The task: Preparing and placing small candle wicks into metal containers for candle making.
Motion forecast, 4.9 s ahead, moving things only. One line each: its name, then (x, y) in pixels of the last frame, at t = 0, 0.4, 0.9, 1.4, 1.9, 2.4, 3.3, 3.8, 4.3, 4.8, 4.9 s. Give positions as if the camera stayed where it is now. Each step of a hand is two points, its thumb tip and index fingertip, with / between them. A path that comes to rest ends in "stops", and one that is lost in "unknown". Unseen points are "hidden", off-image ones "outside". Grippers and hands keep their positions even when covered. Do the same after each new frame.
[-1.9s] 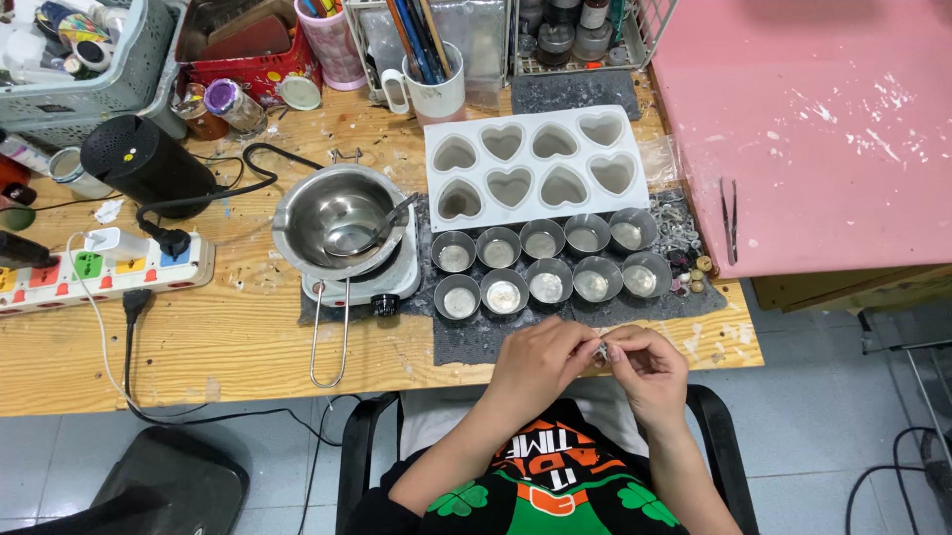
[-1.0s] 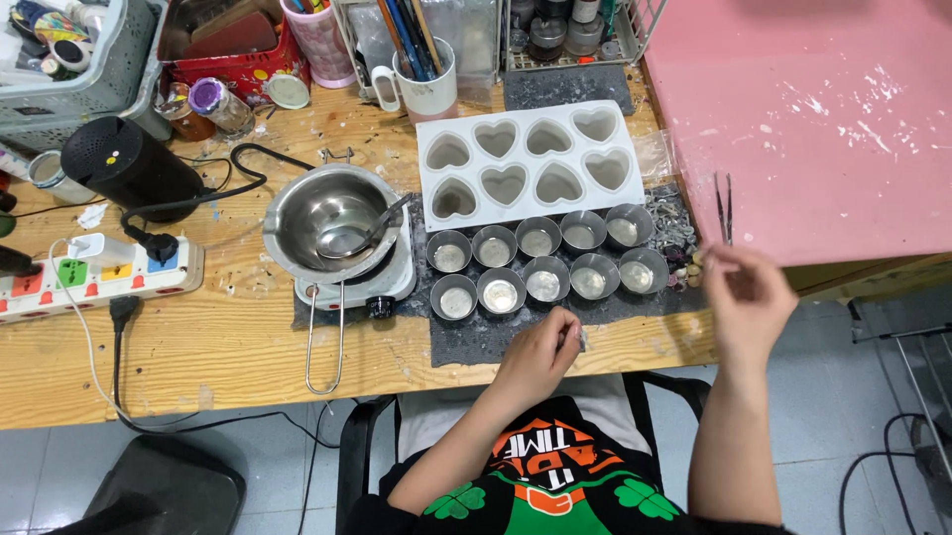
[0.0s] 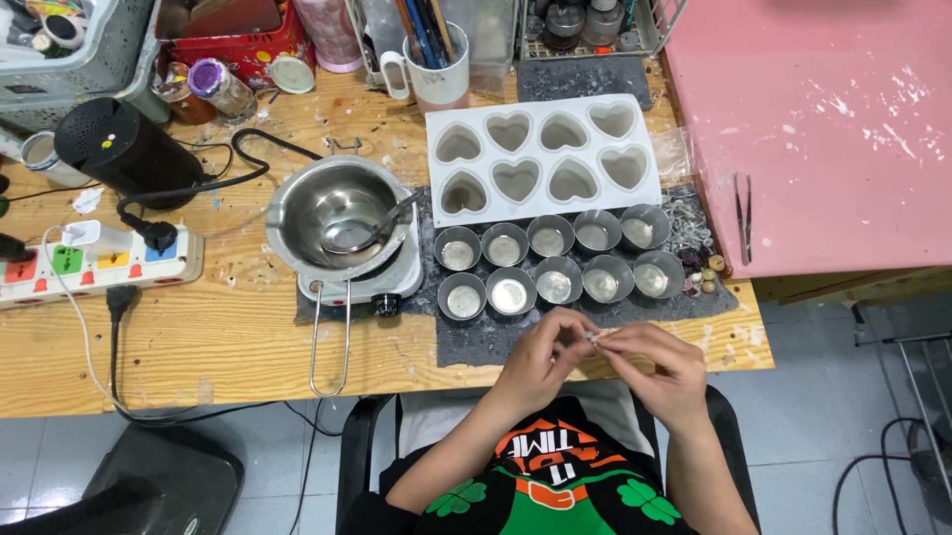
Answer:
short white candle wick with metal tab: (592, 339) (598, 339) (597, 341) (599, 342) (593, 346) (659, 319) (617, 207) (611, 206) stops
left hand: (589, 345)/(582, 329) (587, 347)/(592, 332) (584, 348)/(590, 332) (590, 355)/(592, 337) (589, 357)/(590, 336) (638, 339)/(652, 316) (603, 225)/(607, 203) (601, 217)/(603, 203) stops
right hand: (608, 354)/(605, 340) (600, 356)/(602, 339) (605, 348)/(607, 338) (609, 348)/(611, 342) (606, 351)/(608, 340) (653, 322)/(671, 309) (616, 213)/(629, 196) (616, 213)/(623, 195) stops

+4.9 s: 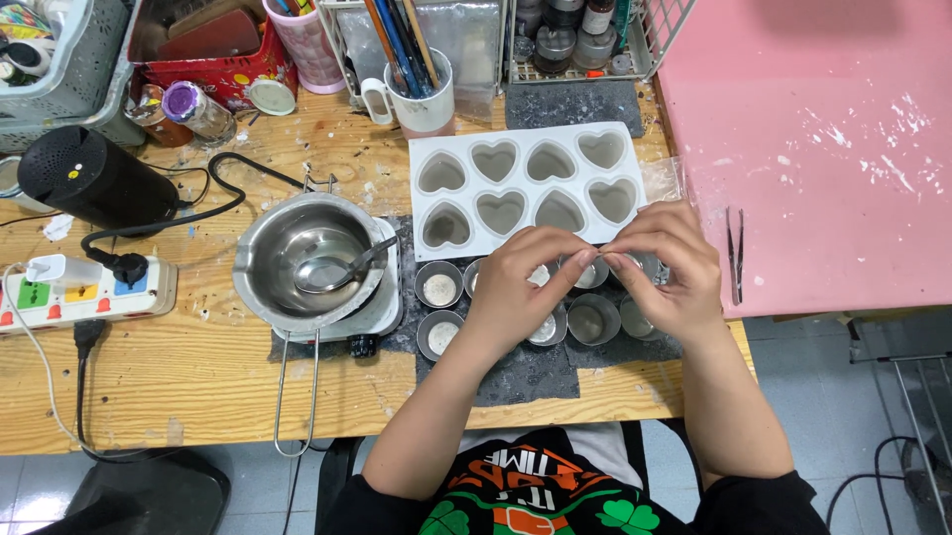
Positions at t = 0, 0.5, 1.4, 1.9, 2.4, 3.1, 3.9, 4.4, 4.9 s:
short white candle wick with metal tab: (598, 251) (598, 248) (603, 252) (593, 252) (615, 247) (639, 224) (618, 224) (588, 261) (590, 256)
left hand: (590, 262)/(588, 251) (590, 260)/(586, 249) (595, 267)/(599, 255) (583, 257)/(584, 250) (578, 250)/(578, 240) (582, 257)/(583, 244) (295, 287)/(290, 247) (584, 284)/(585, 257) (579, 280)/(583, 253)
right hand: (605, 256)/(612, 247) (606, 253)/(615, 247) (601, 261)/(622, 263) (595, 261)/(607, 254) (623, 251)/(629, 250) (645, 226)/(652, 226) (620, 227)/(627, 231) (597, 265)/(600, 258) (599, 262)/(606, 249)

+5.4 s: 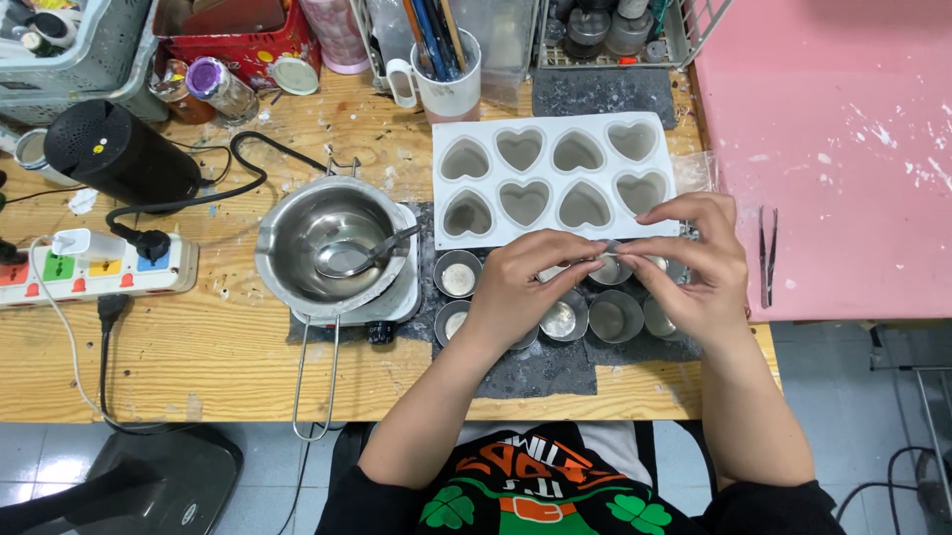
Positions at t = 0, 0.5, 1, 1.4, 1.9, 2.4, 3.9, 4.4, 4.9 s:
short white candle wick with metal tab: (611, 251) (610, 253) (611, 255) (610, 256) (609, 257) (656, 266) (667, 342) stops
left hand: (595, 270)/(601, 247) (595, 269)/(598, 247) (597, 271)/(597, 249) (599, 273)/(600, 248) (598, 273)/(595, 252) (575, 363)/(575, 342) (473, 351)/(431, 313) (475, 352)/(432, 314) (505, 366)/(485, 332)
right hand: (625, 261)/(626, 246) (626, 261)/(630, 242) (629, 266)/(629, 247) (631, 265)/(629, 248) (629, 269)/(630, 248) (668, 271)/(683, 265) (674, 359)/(682, 356) (673, 355)/(682, 354) (669, 349)/(680, 351)

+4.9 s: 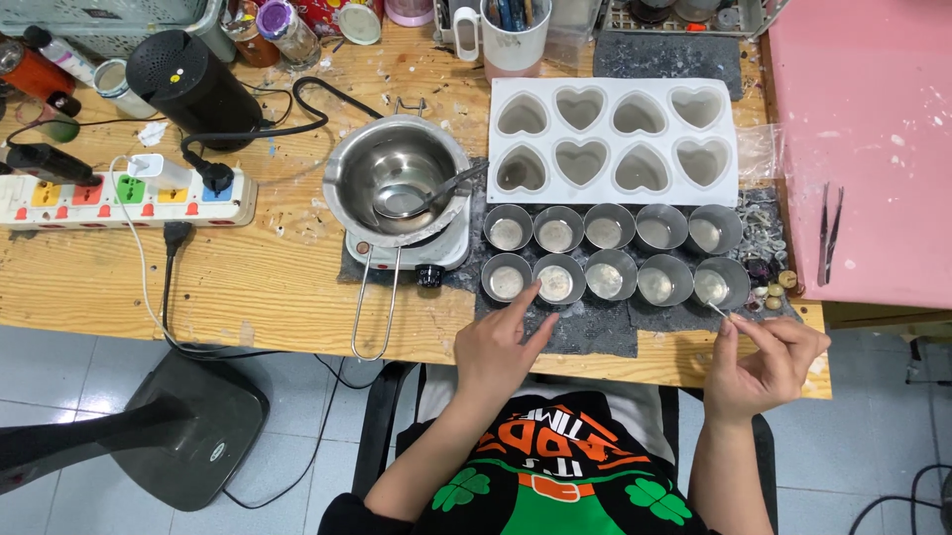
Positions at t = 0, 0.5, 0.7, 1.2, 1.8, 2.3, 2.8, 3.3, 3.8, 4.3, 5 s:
short white candle wick with metal tab: (717, 309) (720, 314) (721, 313) (705, 309) (657, 330) (642, 336) (608, 331) (591, 284) (559, 272) stops
left hand: (553, 319)/(536, 285) (559, 310)/(537, 276) (558, 314)/(541, 282) (617, 334)/(623, 306) (637, 343)/(651, 323) (631, 341)/(636, 326) (596, 336)/(597, 322) (564, 310)/(551, 284) stops
right hand: (722, 316)/(734, 318) (723, 320)/(736, 321) (725, 320)/(739, 321) (708, 319)/(723, 320) (653, 345)/(665, 340) (647, 346)/(656, 340) (625, 347)/(627, 334) (601, 292)/(603, 280) (576, 284)/(571, 275) (570, 284)/(568, 272) (567, 284)/(567, 272)

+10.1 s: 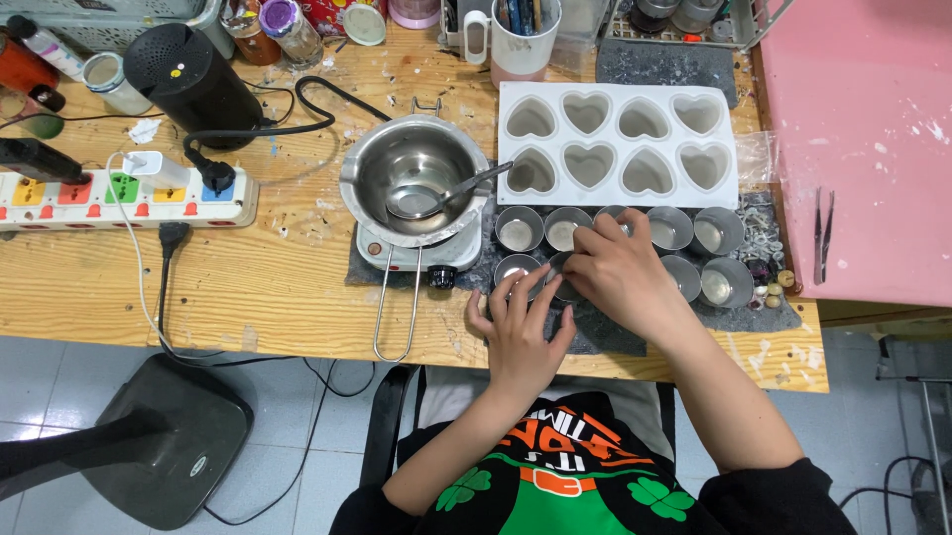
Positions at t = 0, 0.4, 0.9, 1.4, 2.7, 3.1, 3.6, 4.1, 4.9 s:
short white candle wick: hidden hidden hidden hidden hidden hidden (766, 238) (786, 259) (714, 346)
left hand: (568, 311)/(555, 280) (568, 313)/(554, 279) (566, 315)/(558, 277) (570, 319)/(561, 274) (577, 316)/(565, 274) (590, 321)/(591, 293) (718, 314)/(734, 281) (771, 294)/(769, 243) (621, 346)/(607, 329)
right hand: (571, 281)/(573, 271) (571, 282)/(573, 273) (638, 276)/(641, 261) (785, 284)/(792, 279) (760, 254)/(767, 249) (766, 251)/(770, 247) (779, 246)/(782, 241) (795, 259)/(794, 257) (728, 350)/(731, 347)

